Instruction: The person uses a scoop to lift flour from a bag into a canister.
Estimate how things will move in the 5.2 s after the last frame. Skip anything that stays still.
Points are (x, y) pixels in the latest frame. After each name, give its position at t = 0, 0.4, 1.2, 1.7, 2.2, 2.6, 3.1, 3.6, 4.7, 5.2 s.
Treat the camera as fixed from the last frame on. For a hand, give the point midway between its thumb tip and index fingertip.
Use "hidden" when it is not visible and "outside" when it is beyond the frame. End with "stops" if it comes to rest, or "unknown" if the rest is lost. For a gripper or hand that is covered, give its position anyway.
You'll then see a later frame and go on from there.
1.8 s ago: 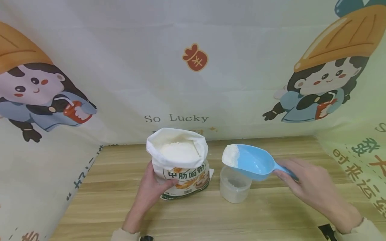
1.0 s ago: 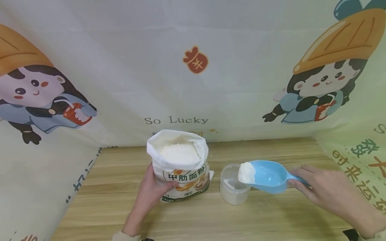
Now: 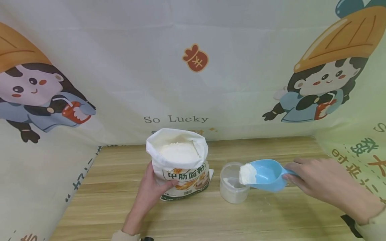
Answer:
blue plastic scoop: (268, 175) (266, 173) (261, 171) (256, 170) (251, 170) (251, 169) (257, 168) (254, 167) (221, 146) (207, 145)
right hand: (276, 173) (272, 171) (265, 165) (258, 163) (261, 160) (263, 164) (267, 169) (265, 165) (238, 149) (223, 144)

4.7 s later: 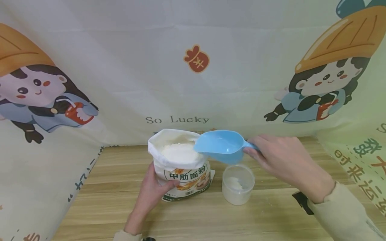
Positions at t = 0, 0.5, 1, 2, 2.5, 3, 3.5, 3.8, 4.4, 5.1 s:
blue plastic scoop: (223, 146) (208, 145) (203, 150) (198, 154) (194, 154) (191, 155) (189, 154) (188, 153) (186, 152) (184, 151)
right hand: (239, 149) (224, 145) (214, 147) (205, 147) (201, 148) (197, 151) (198, 153) (197, 152) (194, 153) (193, 153)

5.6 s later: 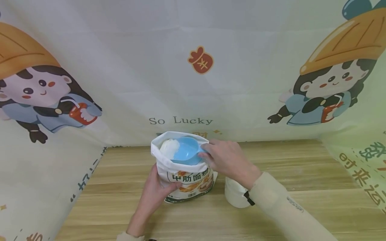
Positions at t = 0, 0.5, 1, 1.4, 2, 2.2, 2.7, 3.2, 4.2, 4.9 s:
blue plastic scoop: (188, 151) (190, 150) (196, 147) (205, 145) (211, 147) (216, 148) (236, 151) (256, 162) (278, 176) (273, 177)
right hand: (197, 153) (200, 154) (207, 149) (217, 149) (223, 150) (228, 151) (245, 157) (265, 165) (284, 175) (281, 175)

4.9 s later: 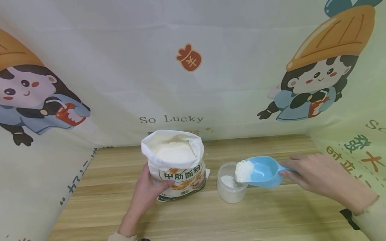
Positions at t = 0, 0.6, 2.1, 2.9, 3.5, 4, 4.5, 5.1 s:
blue plastic scoop: (264, 171) (259, 170) (253, 168) (248, 168) (247, 166) (251, 166) (242, 154) (220, 147)
right hand: (271, 170) (260, 165) (257, 166) (259, 162) (259, 160) (262, 164) (258, 155) (236, 149)

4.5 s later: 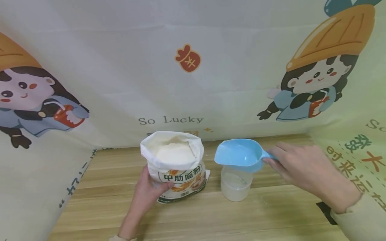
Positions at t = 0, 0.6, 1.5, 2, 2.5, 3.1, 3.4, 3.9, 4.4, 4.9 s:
blue plastic scoop: (242, 155) (220, 148) (199, 149) (198, 153) (196, 155) (191, 156) (189, 157) (186, 156) (182, 155) (182, 154)
right hand: (258, 156) (236, 150) (214, 148) (211, 151) (211, 148) (204, 147) (201, 148) (195, 148) (193, 149) (191, 153)

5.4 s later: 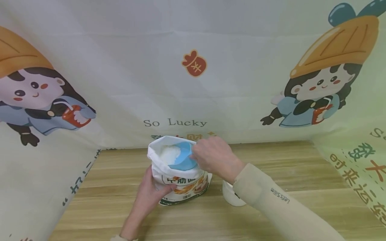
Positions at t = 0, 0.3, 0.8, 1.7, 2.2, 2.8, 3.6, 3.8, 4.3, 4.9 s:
blue plastic scoop: (184, 157) (184, 156) (183, 155) (185, 152) (189, 150) (196, 148) (210, 151) (215, 151) (231, 154) (251, 162)
right hand: (192, 156) (192, 156) (192, 156) (195, 155) (200, 152) (208, 151) (222, 155) (227, 155) (242, 160) (259, 167)

